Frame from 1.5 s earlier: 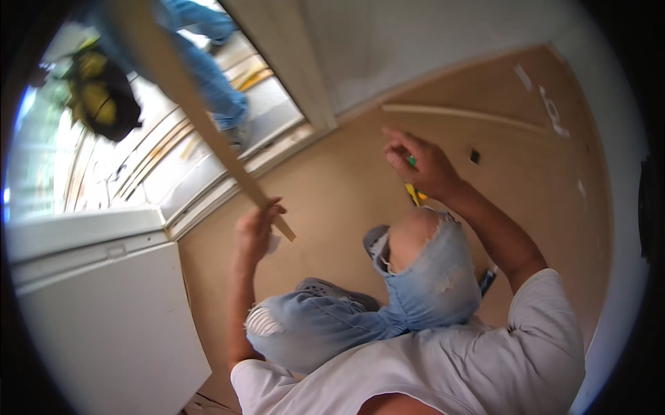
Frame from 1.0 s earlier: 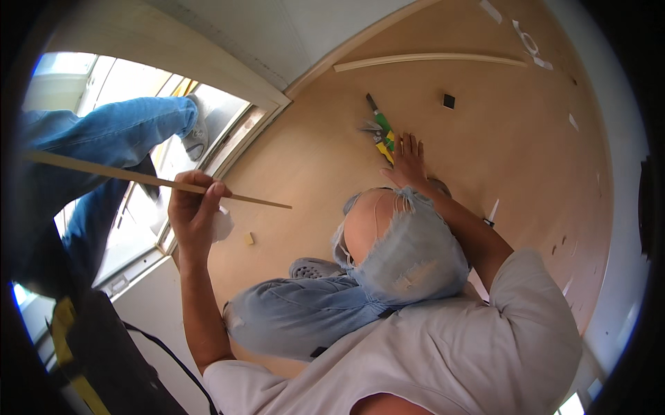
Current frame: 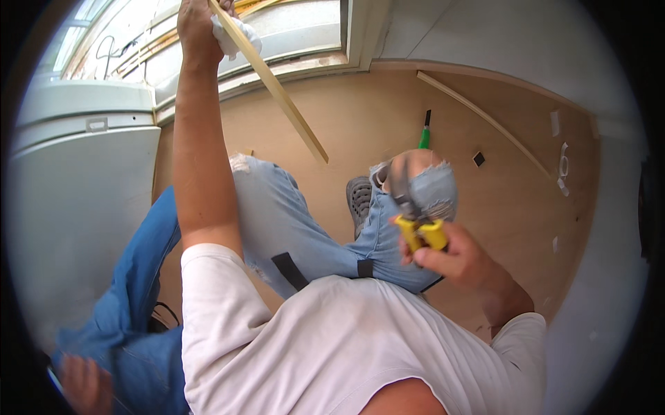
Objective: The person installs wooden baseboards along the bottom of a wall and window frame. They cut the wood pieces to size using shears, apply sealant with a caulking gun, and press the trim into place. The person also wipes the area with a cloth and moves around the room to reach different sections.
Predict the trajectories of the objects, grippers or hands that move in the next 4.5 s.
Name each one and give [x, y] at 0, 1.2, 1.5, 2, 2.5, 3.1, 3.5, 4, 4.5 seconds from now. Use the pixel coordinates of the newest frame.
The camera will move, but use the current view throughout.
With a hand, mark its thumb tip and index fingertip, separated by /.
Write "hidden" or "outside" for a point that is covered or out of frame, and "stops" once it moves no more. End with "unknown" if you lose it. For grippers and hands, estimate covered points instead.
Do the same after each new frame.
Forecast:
long wooden trim strip: [237, 36] [265, 78] [267, 80] [270, 73] [277, 78] [231, 64] [229, 60] [308, 1] outside
yellow-handled shears: [414, 216] [253, 215] [270, 213] [275, 203] [282, 206] [416, 132] [391, 130] [536, 99] [573, 137]
crumpled white cloth: [239, 37] [236, 60] [239, 60] [249, 60] [256, 65] [227, 54] [228, 41] [365, 126] [368, 113]
left hand: outside outside outside outside outside [178, 9]/[185, 1] [151, 28]/[184, 22] [399, 53]/[397, 59] [370, 13]/[382, 37]
right hand: [420, 253]/[400, 236] [354, 233]/[357, 228] [346, 237]/[345, 230] [333, 225]/[332, 217] [327, 225]/[329, 225] [450, 156]/[448, 129] [377, 165]/[373, 131] [454, 103]/[453, 75] [564, 149]/[499, 90]

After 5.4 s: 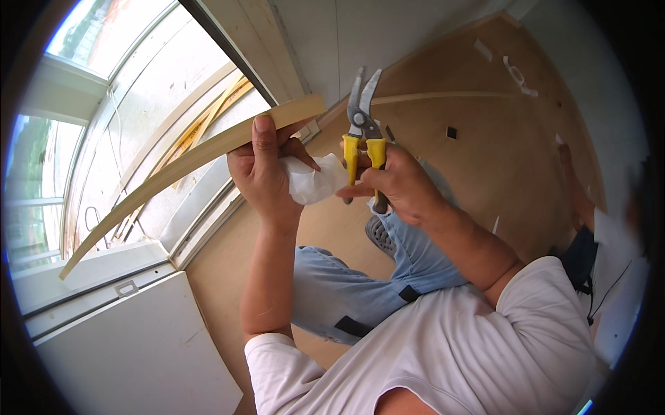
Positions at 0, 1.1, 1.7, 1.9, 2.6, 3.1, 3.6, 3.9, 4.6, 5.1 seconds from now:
long wooden trim strip: [192, 159] [201, 159] [203, 159] [203, 160] [181, 143] [140, 252] [322, 152] [314, 204] [262, 198] [261, 199]
yellow-handled shears: [364, 135] [345, 143] [346, 143] [345, 144] [438, 123] [430, 165] [426, 161] stops
crumpled white cloth: [316, 179] [319, 173] [317, 173] [315, 172] [272, 183] [259, 291] [249, 294] [244, 294] [249, 258] [240, 268]
left hand: [258, 119]/[285, 123] [266, 116]/[286, 115] [265, 116]/[289, 112] [265, 115]/[288, 111] [251, 129]/[249, 134] [256, 270]/[255, 268] [263, 285]/[263, 281] [259, 268]/[260, 267] [232, 245]/[218, 242] [218, 255]/[207, 253]
right hand: [354, 171]/[343, 146] [345, 173]/[343, 163] [344, 167]/[346, 165] [339, 166]/[345, 168] [432, 129]/[449, 115] [425, 173]/[441, 156] [393, 132]/[386, 112] [413, 109]/[399, 104] [343, 134]/[336, 133] [323, 149]/[320, 148]

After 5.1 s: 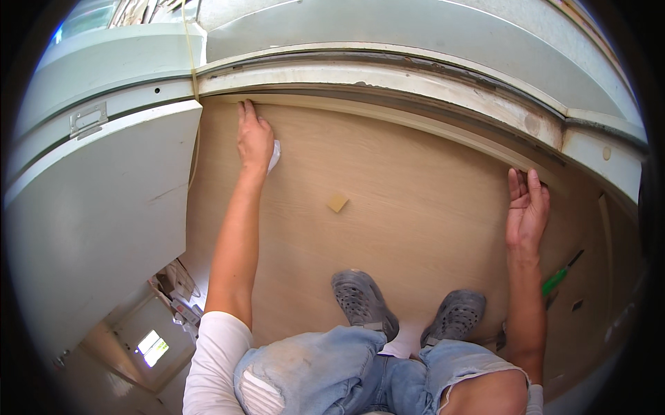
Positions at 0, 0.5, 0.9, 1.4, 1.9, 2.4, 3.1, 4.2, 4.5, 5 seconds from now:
long wooden trim strip: [390, 115] [409, 107] [427, 106] [438, 109] [439, 108] [440, 106] [436, 107] [453, 116] [449, 112] [447, 119]
crumpled white cloth: [274, 156] [263, 153] [259, 150] [323, 163] hidden hidden hidden hidden hidden hidden
left hand: [259, 117]/[247, 100] [254, 113]/[245, 95] [252, 112]/[244, 93] [322, 123]/[337, 87] [338, 136]/[364, 97] [334, 133]/[363, 95] [331, 131]/[360, 94] [338, 132]/[358, 95] [339, 138]/[359, 97] [348, 136]/[359, 99]
right hand: [534, 174]/[533, 166] [548, 189]/[551, 175] [520, 186]/[550, 161] [516, 182]/[550, 156] [517, 182]/[553, 158] [515, 184]/[551, 158] [540, 185]/[560, 166] [558, 178]/[567, 163] [552, 181]/[567, 167] [559, 175]/[571, 164]

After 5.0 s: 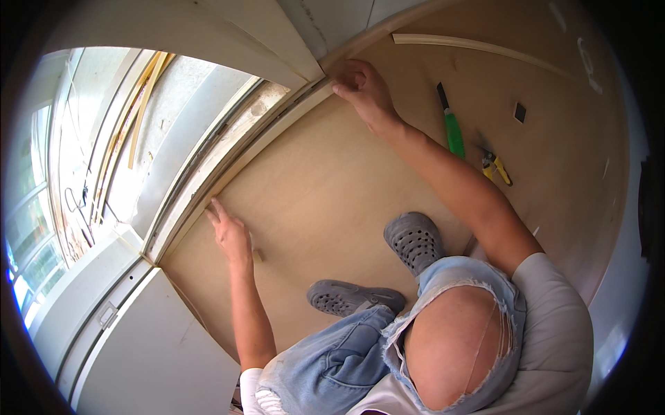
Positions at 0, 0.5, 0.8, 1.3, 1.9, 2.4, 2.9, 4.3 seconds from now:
long wooden trim strip: [241, 162] [295, 180] [270, 219] [237, 239] [229, 239] [232, 240] [237, 240] [235, 244]
yellow-handled shears: [492, 162] [492, 162] [492, 162] [492, 162] [389, 234] [368, 251] [366, 247] [368, 236]
crumpled white cloth: hidden [290, 237] [319, 251] [262, 244] [231, 224] [225, 221] [223, 220] [221, 226]
left hand: [229, 218]/[211, 197] [253, 198]/[267, 193] [285, 210]/[279, 206] [218, 215]/[207, 204] [175, 206]/[157, 194] [171, 202]/[147, 195] [173, 205]/[146, 202] [171, 209]/[163, 202]
right hand: [336, 87]/[343, 65] [424, 128]/[424, 85] [467, 168]/[468, 134] [488, 178]/[511, 149] [412, 251]/[392, 238] [395, 265]/[372, 250] [381, 264]/[374, 249] [370, 252]/[372, 235]

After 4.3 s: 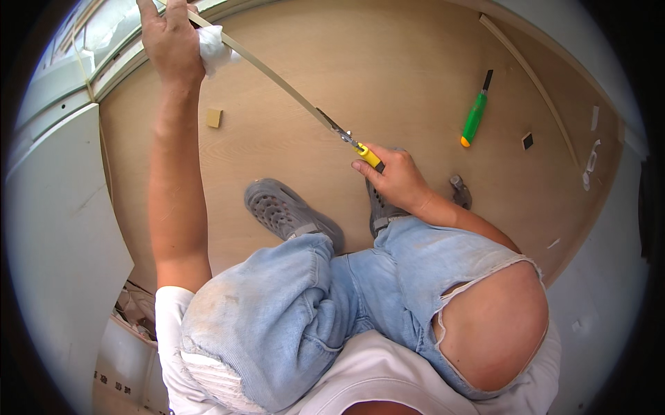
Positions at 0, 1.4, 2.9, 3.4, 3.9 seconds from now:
long wooden trim strip: [239, 50] [280, 69] [303, 56] [290, 60] [281, 56]
yellow-handled shears: [359, 148] [417, 115] stops
crumpled white cloth: [213, 48] [282, 112] hidden hidden hidden
left hand: outside [258, 58]/[265, 69] [208, 66]/[205, 60] [187, 85]/[186, 68] [200, 69]/[206, 40]
right hand: [354, 166]/[361, 151] [482, 109]/[482, 97] [491, 86]/[486, 77] [431, 95]/[435, 79] [350, 60]/[355, 19]

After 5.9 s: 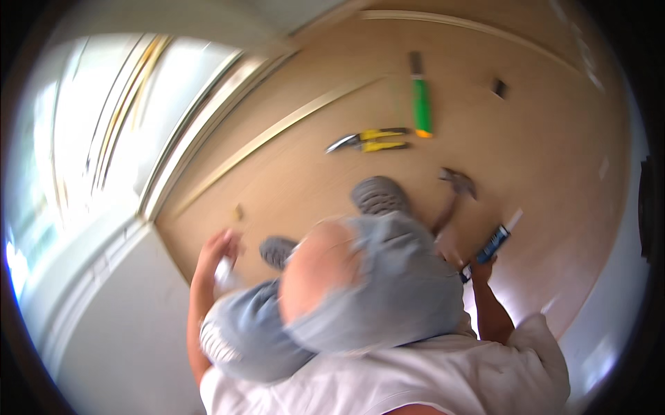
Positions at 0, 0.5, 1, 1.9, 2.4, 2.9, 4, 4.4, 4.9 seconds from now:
crumpled white cloth: [224, 273] [208, 218] [196, 231] [216, 216] [194, 229] [188, 235] [183, 239] [188, 235] [197, 225]
caulking gun with sealant tube: [488, 250] [491, 224] [491, 166] [184, 217] [179, 213] [188, 212] [180, 220] [184, 218] [187, 214]
left hand: [230, 233]/[240, 237] [208, 191]/[199, 175] [177, 223]/[165, 215] [177, 202]/[188, 195] [163, 216]/[177, 206] [162, 218]/[173, 212] [160, 220]/[166, 215] [163, 216]/[171, 210] [170, 208]/[182, 202]
right hand: [471, 257]/[496, 254] [510, 218]/[530, 190] [495, 212]/[491, 151] [293, 222]/[262, 210] [224, 221]/[222, 201] [207, 236]/[211, 233] [197, 240]/[200, 238] [206, 239]/[210, 240] [218, 233]/[221, 236]

